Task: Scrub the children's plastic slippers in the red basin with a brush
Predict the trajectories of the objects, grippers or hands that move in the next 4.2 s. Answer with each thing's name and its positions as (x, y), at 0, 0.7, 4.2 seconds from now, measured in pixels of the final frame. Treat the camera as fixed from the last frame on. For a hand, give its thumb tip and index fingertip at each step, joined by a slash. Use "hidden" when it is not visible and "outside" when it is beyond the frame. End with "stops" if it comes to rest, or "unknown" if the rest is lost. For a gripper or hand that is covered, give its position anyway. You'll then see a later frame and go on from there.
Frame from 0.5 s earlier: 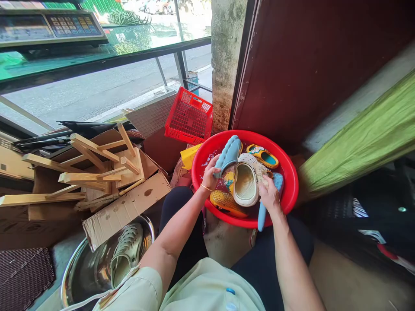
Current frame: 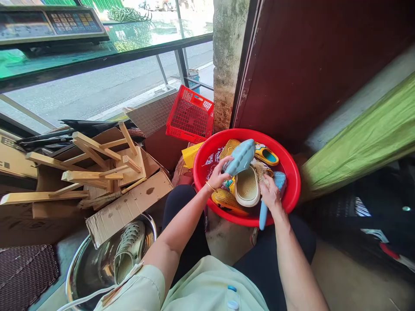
blue-handled scrub brush: (265, 204) (263, 204) (248, 190)
light blue child's slipper: (240, 158) (238, 160) (234, 174)
left hand: (231, 177)/(233, 161) (241, 176)/(232, 160) (228, 168)/(239, 172)
right hand: (262, 183)/(263, 174) (259, 184)/(261, 175) (247, 169)/(249, 165)

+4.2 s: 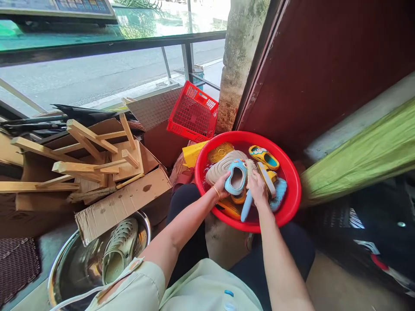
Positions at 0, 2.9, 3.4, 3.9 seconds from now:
blue-handled scrub brush: (250, 195) (249, 204) (260, 226) (251, 203)
right hand: (251, 175)/(252, 171) (248, 183)/(246, 182) (248, 204)/(244, 198) (248, 184)/(247, 184)

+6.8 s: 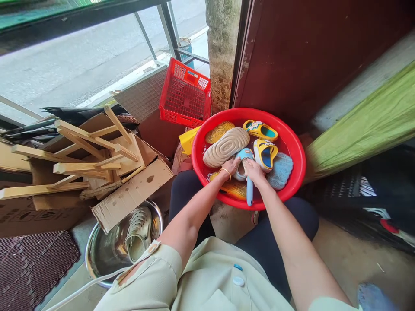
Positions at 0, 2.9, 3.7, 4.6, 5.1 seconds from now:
blue-handled scrub brush: (250, 184) (254, 194) (263, 171) (260, 181) (261, 180)
left hand: (239, 158)/(237, 166) (240, 170)/(235, 164) (239, 171)/(237, 157) (243, 169)/(237, 169) (246, 168)/(244, 161)
right hand: (243, 164)/(244, 161) (246, 172)/(243, 173) (256, 167)/(254, 158) (259, 162)/(259, 159) (261, 163)/(262, 158)

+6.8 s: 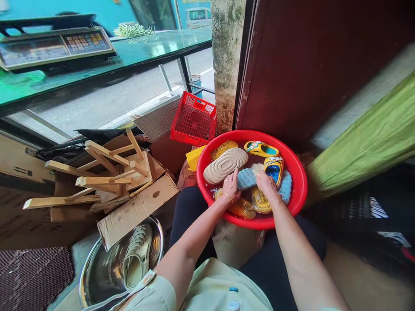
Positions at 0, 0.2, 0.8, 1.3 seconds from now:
blue-handled scrub brush: (261, 180) (249, 188) (264, 186) (257, 188)
right hand: (256, 176)/(255, 172) (246, 190)/(242, 185) (259, 183)/(258, 178) (252, 188)/(249, 181)

